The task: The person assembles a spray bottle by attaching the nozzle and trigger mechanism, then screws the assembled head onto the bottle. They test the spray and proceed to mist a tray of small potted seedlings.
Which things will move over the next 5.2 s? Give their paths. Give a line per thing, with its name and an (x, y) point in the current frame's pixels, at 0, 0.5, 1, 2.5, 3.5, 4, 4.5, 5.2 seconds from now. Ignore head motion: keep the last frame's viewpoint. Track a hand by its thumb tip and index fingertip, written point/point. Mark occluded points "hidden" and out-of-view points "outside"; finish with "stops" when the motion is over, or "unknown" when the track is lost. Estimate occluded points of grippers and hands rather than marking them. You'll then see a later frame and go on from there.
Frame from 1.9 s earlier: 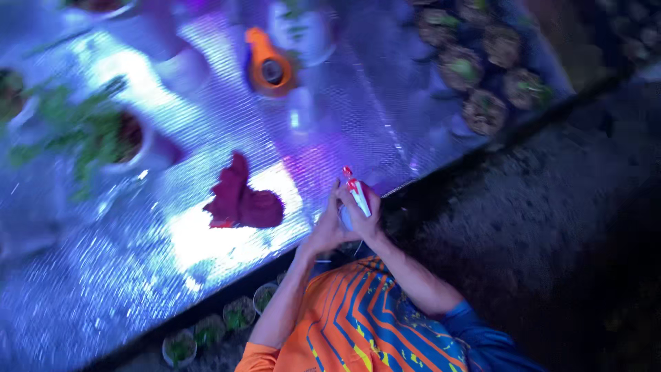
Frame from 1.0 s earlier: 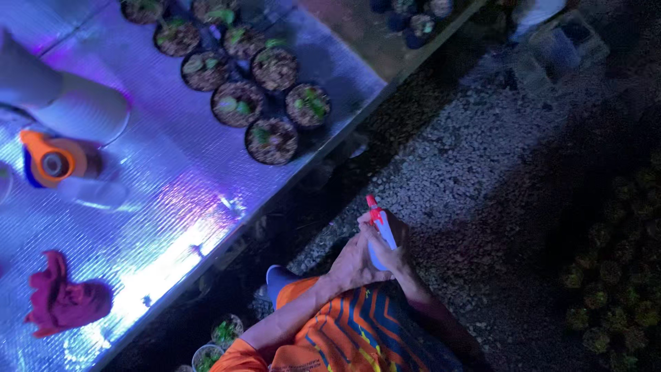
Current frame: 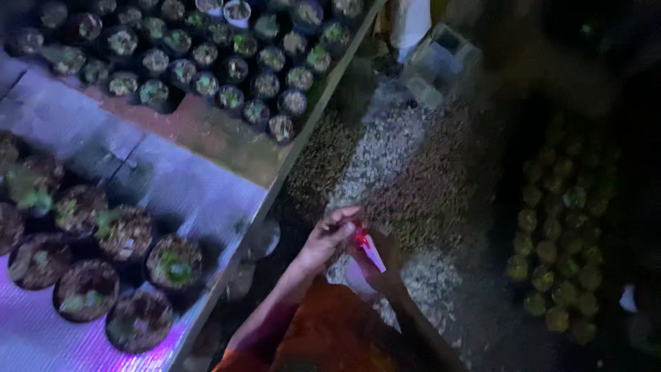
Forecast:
white spray bottle with red nozzle: (364, 267) (347, 181) (333, 109) (327, 59) (333, 57) (332, 63) (332, 60) (338, 65)
left hand: (353, 223)/(359, 207) (371, 208)/(336, 176) (367, 116)/(326, 106) (312, 58)/(294, 60) (274, 82)/(268, 82) (292, 40)/(295, 36) (364, 77)/(327, 64) (280, 46)/(281, 40)
right hand: (353, 247)/(356, 243) (325, 160)/(325, 154) (296, 104)/(300, 103) (278, 39)/(291, 51) (297, 51)/(299, 52) (292, 38)/(281, 37) (293, 45)/(307, 56) (303, 47)/(295, 55)

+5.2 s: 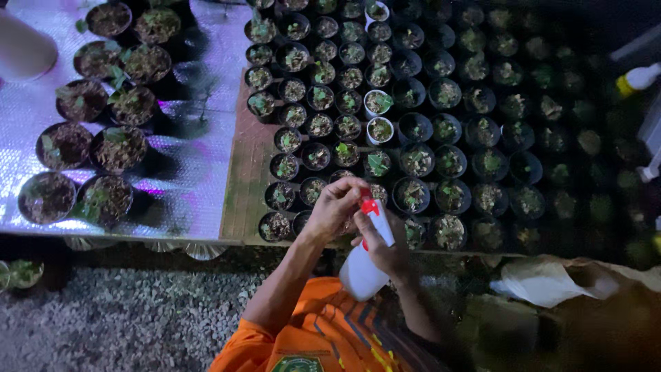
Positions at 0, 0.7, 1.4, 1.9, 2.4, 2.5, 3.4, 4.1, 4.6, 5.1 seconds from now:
white spray bottle with red nozzle: (368, 256) (392, 243) (368, 240) (360, 221) (351, 220) (352, 220) (336, 207) (353, 191) (342, 180) (327, 145)
left hand: (359, 188)/(366, 186) (393, 284)/(393, 242) (375, 281)/(372, 232) (373, 256)/(364, 213) (367, 252)/(357, 214) (366, 252)/(357, 214) (346, 240)/(329, 199) (372, 220)/(342, 188) (358, 212)/(334, 178) (340, 175)/(324, 144)
right hand: (359, 215)/(356, 208) (375, 207)/(380, 203) (354, 222)/(352, 211) (334, 178)/(334, 173) (324, 179)/(330, 188) (323, 176)/(327, 181) (316, 156)/(322, 168) (331, 142)/(336, 159) (324, 127)/(328, 145) (310, 76)/(314, 83)

